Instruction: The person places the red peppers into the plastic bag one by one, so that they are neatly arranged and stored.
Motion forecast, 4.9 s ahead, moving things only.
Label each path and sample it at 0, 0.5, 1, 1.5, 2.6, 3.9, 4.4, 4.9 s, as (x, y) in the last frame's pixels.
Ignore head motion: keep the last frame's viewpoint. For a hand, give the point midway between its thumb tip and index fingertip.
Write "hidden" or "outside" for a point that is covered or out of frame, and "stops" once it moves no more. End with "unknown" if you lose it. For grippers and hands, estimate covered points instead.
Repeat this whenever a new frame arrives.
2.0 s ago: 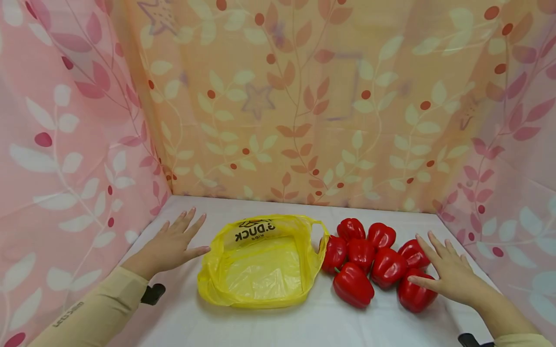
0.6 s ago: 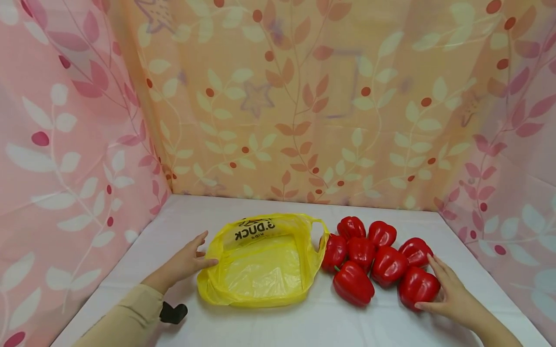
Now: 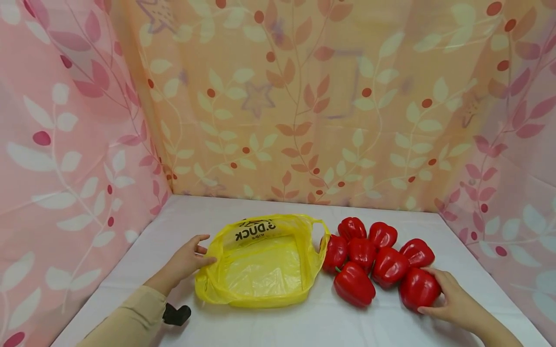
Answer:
red bell pepper: (419, 289) (419, 288) (421, 289) (427, 280) (385, 243) (328, 229) (301, 229) (278, 233)
left hand: (212, 249) (213, 255) (214, 256) (216, 256) stops
right hand: (423, 292) (421, 291) (426, 292) (433, 284) (389, 245) (327, 229) (302, 228) (278, 233)

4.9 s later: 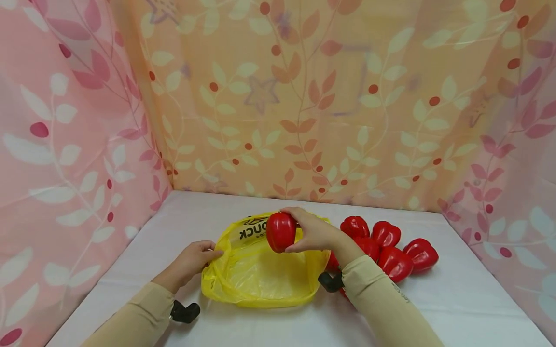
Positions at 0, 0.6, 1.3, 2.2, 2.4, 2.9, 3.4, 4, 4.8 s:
red bell pepper: (281, 231) (264, 238) (254, 243) (246, 244) stops
right hand: (281, 231) (263, 238) (252, 242) (246, 242) (245, 242) (246, 241) (249, 240) (253, 239) (280, 223)

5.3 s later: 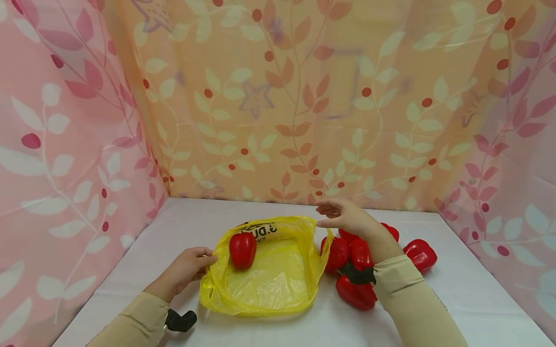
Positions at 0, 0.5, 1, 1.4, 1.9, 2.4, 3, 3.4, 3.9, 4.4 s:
right hand: (315, 215) (352, 213) (383, 215) (404, 222) (421, 235) (427, 248) (424, 252) stops

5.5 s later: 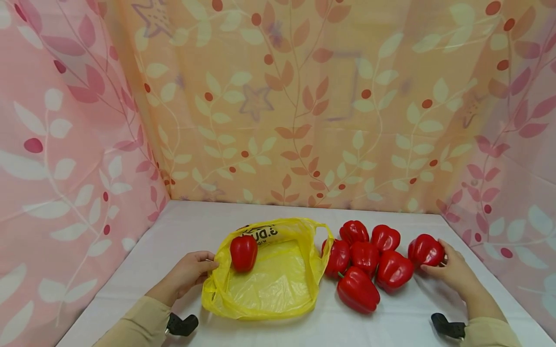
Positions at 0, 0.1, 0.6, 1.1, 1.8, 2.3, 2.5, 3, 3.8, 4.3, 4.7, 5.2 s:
red bell pepper: (426, 251) (427, 248) (428, 238) (406, 227) (364, 216) (330, 214) (316, 218) (288, 226) (272, 243) stops
right hand: (432, 254) (434, 251) (434, 241) (411, 229) (370, 217) (333, 214) (318, 217) (291, 226) (273, 242) stops

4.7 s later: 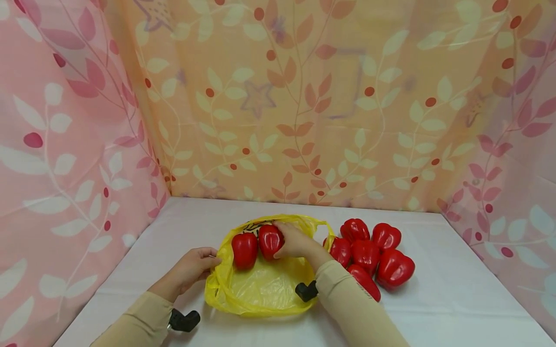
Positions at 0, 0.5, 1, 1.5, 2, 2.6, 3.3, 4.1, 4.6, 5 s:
right hand: (271, 240) (271, 240) (269, 240) (269, 240) (277, 237) (294, 230) (339, 223) (391, 240) (398, 259) (399, 266)

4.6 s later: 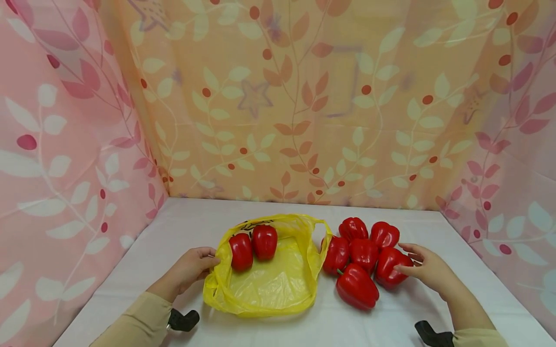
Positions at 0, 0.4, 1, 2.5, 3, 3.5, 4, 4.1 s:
red bell pepper: (393, 268) (393, 268) (394, 267) (399, 258) (375, 240) (340, 230) (310, 234) (305, 235)
right hand: (397, 257) (397, 264) (397, 267) (404, 259) (381, 238) (346, 229) (314, 232) (309, 233)

